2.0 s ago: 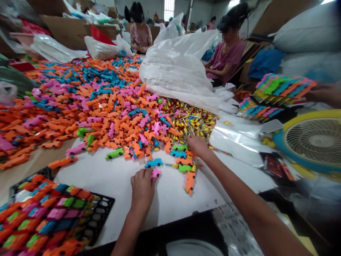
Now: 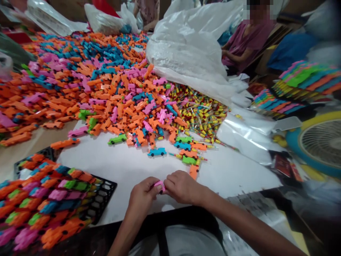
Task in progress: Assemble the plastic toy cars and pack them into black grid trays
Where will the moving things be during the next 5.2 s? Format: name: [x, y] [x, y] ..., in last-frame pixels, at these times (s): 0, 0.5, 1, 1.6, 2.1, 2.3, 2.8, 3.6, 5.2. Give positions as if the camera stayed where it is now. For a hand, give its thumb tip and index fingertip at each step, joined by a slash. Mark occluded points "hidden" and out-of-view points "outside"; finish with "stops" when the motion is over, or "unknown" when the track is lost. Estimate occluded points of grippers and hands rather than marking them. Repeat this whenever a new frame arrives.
pink toy car: [160, 186] [166, 172] [166, 172] [166, 172] [166, 172] [166, 172] [166, 172] [166, 172] hidden
blue toy car: [157, 152] [162, 151] [156, 166] [159, 169] [159, 180] [158, 190] [128, 186] [123, 192] hidden
black grid tray filled with toy cars: [53, 203] [53, 203] [53, 203] [53, 203] [53, 203] [53, 203] [44, 215] [92, 182] [99, 179]
yellow pen insert: [172, 173] [179, 171] [179, 171] [179, 171] [179, 171] [179, 171] [179, 171] [179, 171] hidden
yellow pen insert: hidden hidden [169, 163] [167, 165] [157, 174] [153, 178] [141, 188] hidden hidden
left hand: [161, 186]/[162, 187] [159, 154]/[161, 147] [160, 170]/[160, 161] [158, 173]/[161, 164] [158, 186]/[165, 176] [157, 196]/[164, 189] [34, 227]/[46, 190] [96, 169]/[98, 149] [118, 166]/[117, 146]
right hand: [162, 191]/[166, 189] [190, 132]/[189, 133] [170, 165]/[166, 166] [169, 167]/[165, 168] [164, 185]/[169, 181] [163, 195]/[168, 189] [137, 192]/[138, 191] [117, 204]/[117, 199] [127, 190]/[127, 187]

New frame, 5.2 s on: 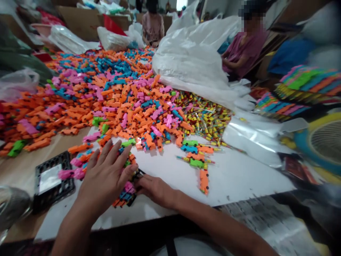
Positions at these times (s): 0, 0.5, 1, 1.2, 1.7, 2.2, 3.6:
black grid tray filled with toy cars: [115, 178] [113, 176] [111, 174] [110, 173] [111, 173] [107, 172] [109, 169]
green toy car: [197, 164] [180, 163] [162, 162] [165, 164] [149, 166] hidden hidden
right hand: [139, 190]/[138, 188] [184, 161]/[180, 156] [167, 178]/[164, 179] [168, 178]/[172, 172] [143, 182]/[145, 177] [150, 182]/[141, 179] [180, 161]/[178, 157]

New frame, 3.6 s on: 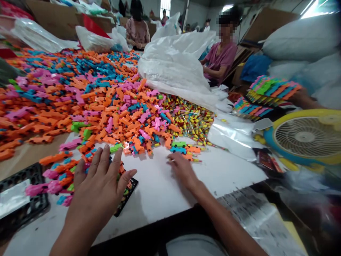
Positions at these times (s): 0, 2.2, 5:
black grid tray filled with toy cars: [93, 181] [91, 204] [159, 172]
left hand: [131, 173]/[121, 150] [27, 201]/[60, 170] [98, 179]/[97, 173]
right hand: [169, 165]/[167, 161] [119, 159]/[114, 150] [191, 161]/[188, 159]

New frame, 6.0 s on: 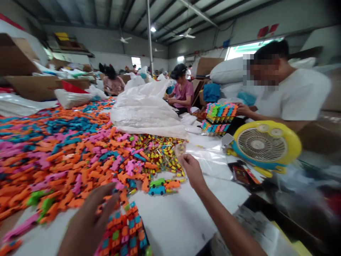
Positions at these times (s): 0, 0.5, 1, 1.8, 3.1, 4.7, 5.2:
black grid tray filled with toy cars: [123, 233] [123, 233] [123, 233] [123, 233] [123, 233] outside outside
clear plastic bag: [200, 156] [159, 163] [150, 168] [143, 171] [122, 176] [129, 216] [121, 210]
left hand: [129, 192]/[127, 185] [135, 178]/[136, 177] [130, 175]/[122, 185] [121, 182]/[121, 184] [103, 171]/[102, 174] unknown
right hand: [179, 157]/[180, 162] [138, 178]/[138, 179] [122, 192]/[129, 191] [121, 183]/[127, 187] unknown

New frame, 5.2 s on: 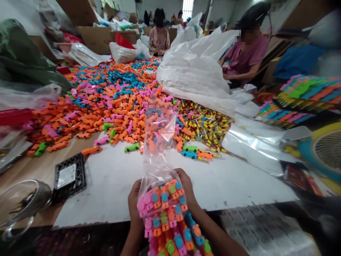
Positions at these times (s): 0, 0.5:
black grid tray filled with toy cars: [170, 219] [181, 225]
clear plastic bag: [160, 153] [164, 172]

